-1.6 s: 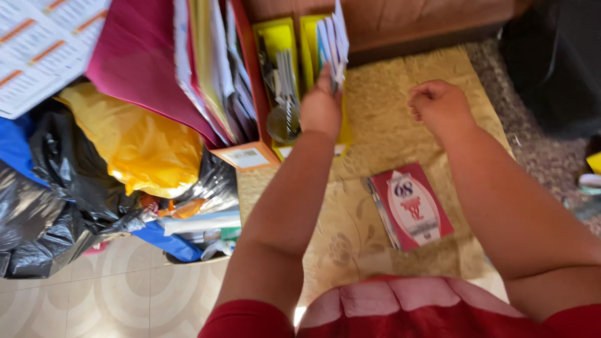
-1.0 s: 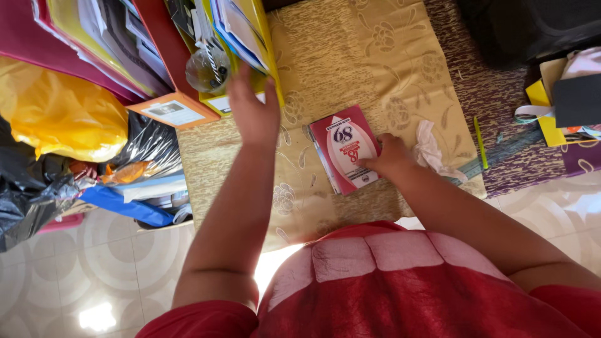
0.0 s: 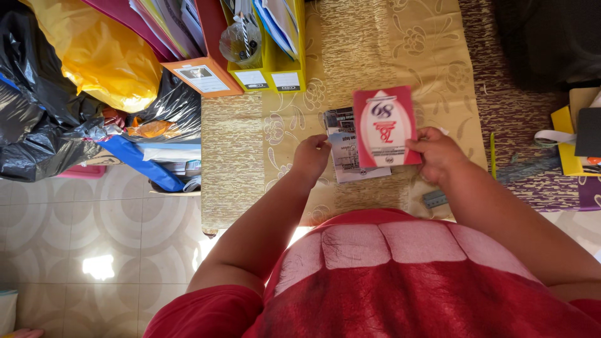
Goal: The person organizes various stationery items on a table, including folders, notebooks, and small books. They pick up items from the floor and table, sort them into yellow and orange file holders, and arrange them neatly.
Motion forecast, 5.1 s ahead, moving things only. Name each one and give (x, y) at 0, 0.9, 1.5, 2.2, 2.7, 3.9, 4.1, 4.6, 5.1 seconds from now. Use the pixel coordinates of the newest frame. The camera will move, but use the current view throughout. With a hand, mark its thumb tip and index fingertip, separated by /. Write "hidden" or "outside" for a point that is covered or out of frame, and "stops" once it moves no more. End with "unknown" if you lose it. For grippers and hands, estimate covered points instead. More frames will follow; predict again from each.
pink booklet with 89 on the cover: (386, 127) (366, 142) (358, 137) (249, 72) (204, 44) outside outside outside hidden
grey booklet with 192 and building photos: (347, 148) hidden hidden (349, 146) (349, 146) (349, 146) (349, 146) (349, 146) (369, 145)
left hand: (328, 144)/(325, 137) (344, 144)/(337, 137) (347, 129)/(351, 133) (244, 81)/(249, 74) (206, 61)/(212, 54) outside outside outside/(280, 7) (291, 38)/(279, 32)
right hand: (409, 139)/(413, 135) (387, 150)/(389, 140) (387, 138)/(381, 132) (328, 87)/(323, 82) (313, 75)/(315, 58) (287, 19)/outside (298, 21)/outside (318, 37)/outside (390, 120)/(398, 112)

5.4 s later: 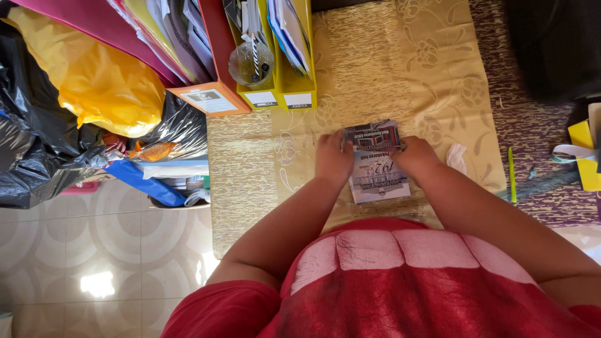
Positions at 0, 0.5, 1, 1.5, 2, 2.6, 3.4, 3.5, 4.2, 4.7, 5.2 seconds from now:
grey booklet with 192 and building photos: (377, 161) (367, 167) (221, 87) (154, 27) outside outside outside outside hidden hidden hidden
beige booklet with crown of thorns print: hidden hidden (367, 164) (367, 164) (367, 164) (367, 164) (367, 164) (367, 164) (371, 157) (369, 158) (324, 157)
left hand: (347, 144)/(341, 132) (358, 158)/(351, 149) (215, 100)/(210, 77) (180, 64)/(150, 36) (207, 33)/outside outside (265, 5)/outside (266, 11)/outside (308, 76)/(304, 71) (344, 155)/(337, 146) (313, 146)/(319, 138)
right hand: (392, 154)/(398, 145) (379, 153)/(381, 141) (340, 77)/(341, 61) (280, 39)/(264, 28) (275, 34)/(271, 29) (298, 41)/(279, 20) (370, 115)/(370, 97) (373, 118)/(374, 101) (389, 135)/(396, 125) (380, 151)/(387, 141) (365, 114)/(367, 103)

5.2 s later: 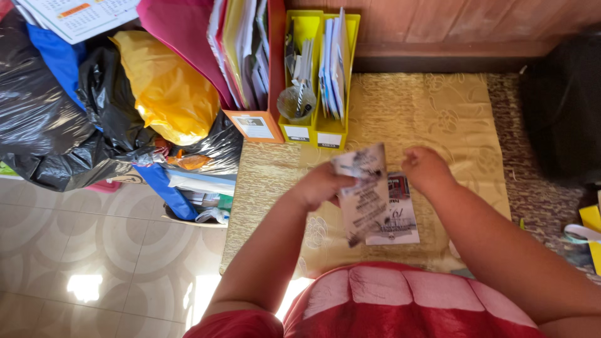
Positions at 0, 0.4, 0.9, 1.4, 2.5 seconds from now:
beige booklet with crown of thorns print: (362, 193) (257, 83) (283, 52) (310, 43) hidden
left hand: (355, 181)/(359, 176) (257, 108)/(241, 78) (279, 77)/(268, 44) (312, 67)/(302, 34) (363, 177)/(363, 175)
right hand: (401, 162)/(404, 153) (333, 92)/(320, 65) (325, 74)/(327, 52) (331, 75)/(333, 51) (410, 188)/(415, 182)

